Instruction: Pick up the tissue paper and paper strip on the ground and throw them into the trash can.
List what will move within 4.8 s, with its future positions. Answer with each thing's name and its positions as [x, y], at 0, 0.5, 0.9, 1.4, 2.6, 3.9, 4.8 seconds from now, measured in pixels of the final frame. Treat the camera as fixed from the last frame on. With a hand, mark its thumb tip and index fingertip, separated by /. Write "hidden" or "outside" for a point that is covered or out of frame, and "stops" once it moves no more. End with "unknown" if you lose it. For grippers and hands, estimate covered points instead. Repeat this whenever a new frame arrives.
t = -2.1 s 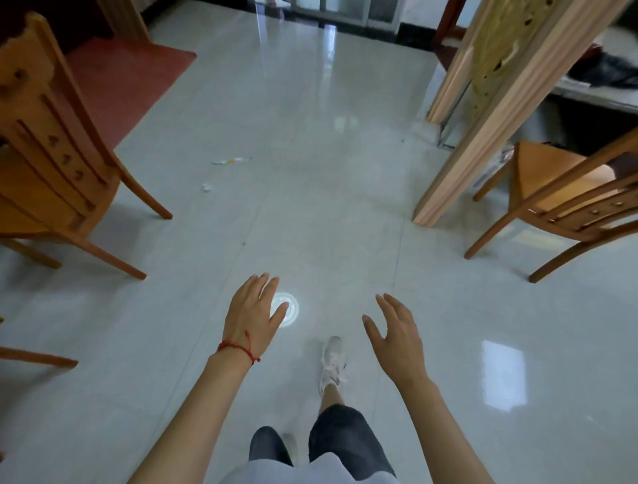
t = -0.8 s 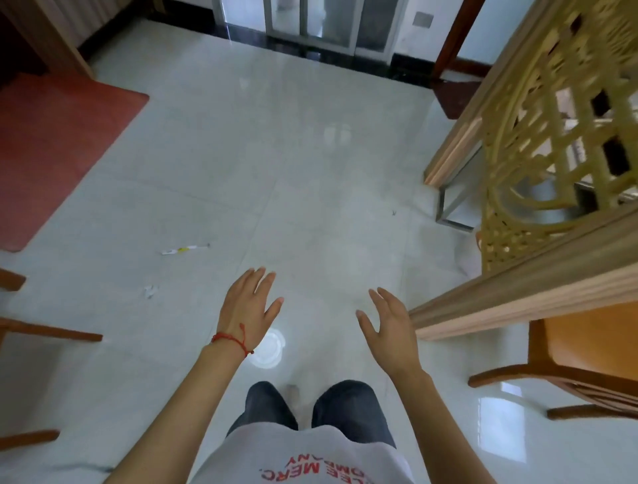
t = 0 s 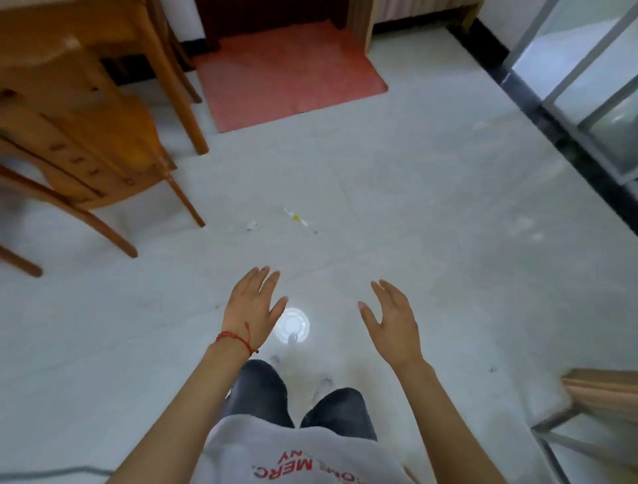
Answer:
crumpled white tissue: [252, 227] [252, 227] [252, 227] [252, 227] [252, 227] [268, 217] [251, 183]
long white and yellow paper strip: [299, 220] [299, 220] [299, 220] [299, 220] [299, 220] [295, 217] [280, 176]
left hand: [284, 293]/[274, 267] [239, 219]/[229, 203] [229, 154]/[221, 142] [235, 144]/[226, 139] [256, 221]/[249, 217] [270, 216]/[270, 220] [253, 183]/[253, 183]
right hand: [362, 302]/[372, 280] [310, 218]/[320, 204] [294, 160]/[304, 151] [291, 141]/[296, 135] [295, 211]/[297, 206] [293, 215]/[291, 215] [277, 175]/[274, 172]

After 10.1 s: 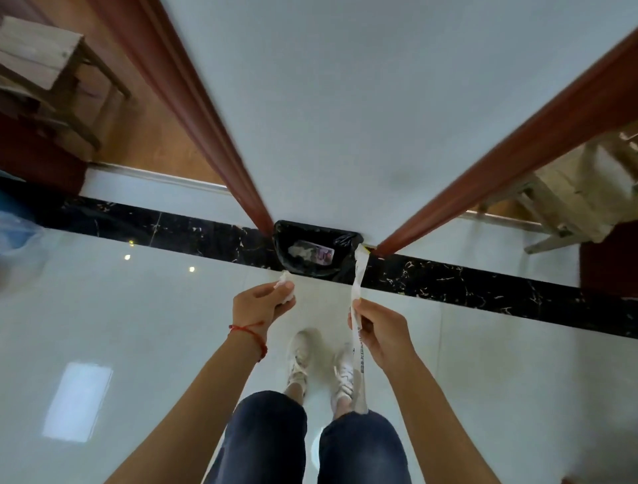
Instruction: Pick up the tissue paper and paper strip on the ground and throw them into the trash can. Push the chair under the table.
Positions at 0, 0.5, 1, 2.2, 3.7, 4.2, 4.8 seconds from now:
crumpled white tissue: [285, 283] [299, 268] [309, 241] [308, 241] hidden hidden hidden
long white and yellow paper strip: [357, 325] [350, 316] [350, 309] [314, 276] [314, 276] hidden hidden
left hand: [291, 283]/[289, 282] [304, 265]/[302, 269] [303, 244]/[302, 252] [299, 269]/[291, 258] [435, 276]/[441, 238] outside/[601, 441] outside
right hand: [352, 306]/[354, 317] [345, 293]/[345, 298] [343, 284]/[341, 285] [334, 260]/[336, 257] [506, 356]/[539, 343] outside outside

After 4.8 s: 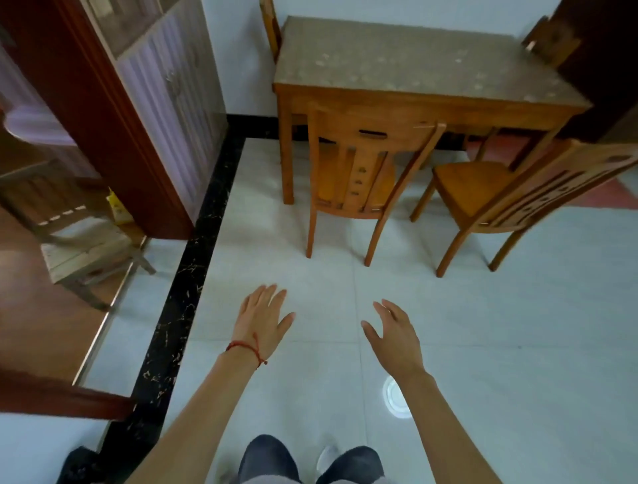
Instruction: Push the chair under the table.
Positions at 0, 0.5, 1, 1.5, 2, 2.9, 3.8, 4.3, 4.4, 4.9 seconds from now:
wooden slat-back dining chair: [359, 180] [359, 180] [359, 180] [359, 180] [357, 171] [359, 159] [369, 131] [369, 119] [370, 117] [371, 114]
left hand: [292, 307]/[282, 283] [343, 247]/[333, 229] [352, 164]/[343, 153] [360, 131]/[345, 127] [349, 110]/[345, 124] [355, 101]/[352, 113] [366, 78]/[366, 84] [364, 66]/[362, 77] stops
right hand: [364, 319]/[375, 299] [403, 260]/[412, 246] [398, 173]/[407, 165] [404, 135]/[405, 141] [400, 118]/[395, 129] [401, 113]/[398, 120] [405, 86]/[404, 93] [402, 72]/[400, 84] stops

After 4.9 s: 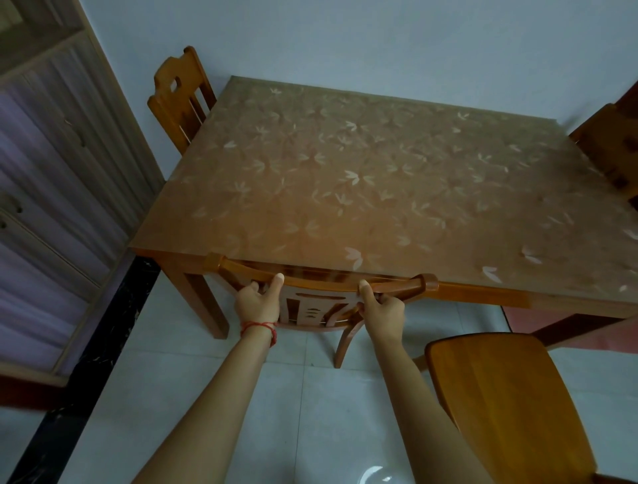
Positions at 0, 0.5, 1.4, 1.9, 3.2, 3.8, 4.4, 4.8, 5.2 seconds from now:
left hand: [277, 272]/[276, 293] [274, 281]/[267, 292] [283, 440]/[274, 387] outside outside outside outside outside outside
right hand: [362, 282]/[358, 301] [362, 287]/[360, 307] outside/[399, 448] outside unknown

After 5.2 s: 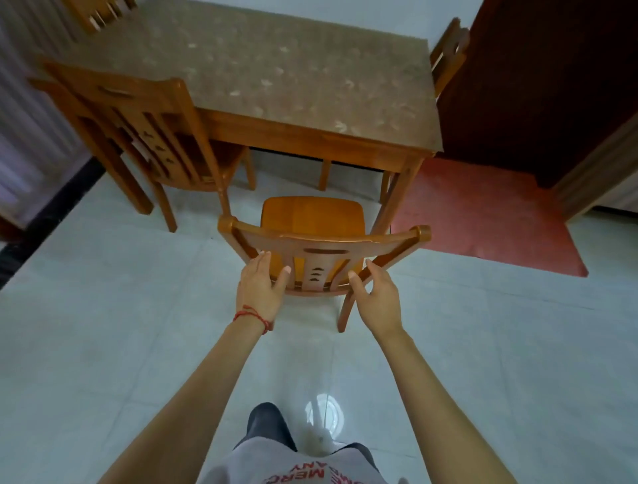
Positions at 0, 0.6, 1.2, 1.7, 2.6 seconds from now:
wooden slat-back dining chair: [316, 251] [317, 256] [311, 246] [309, 229] [309, 202]
left hand: [287, 264]/[269, 252] [292, 228]/[288, 246] [277, 202]/[275, 218] [273, 172]/[269, 187] [283, 121]/[281, 135]
right hand: [351, 271]/[358, 268] [356, 231]/[350, 250] [337, 210]/[332, 231] [328, 182]/[323, 201] [329, 126]/[327, 149]

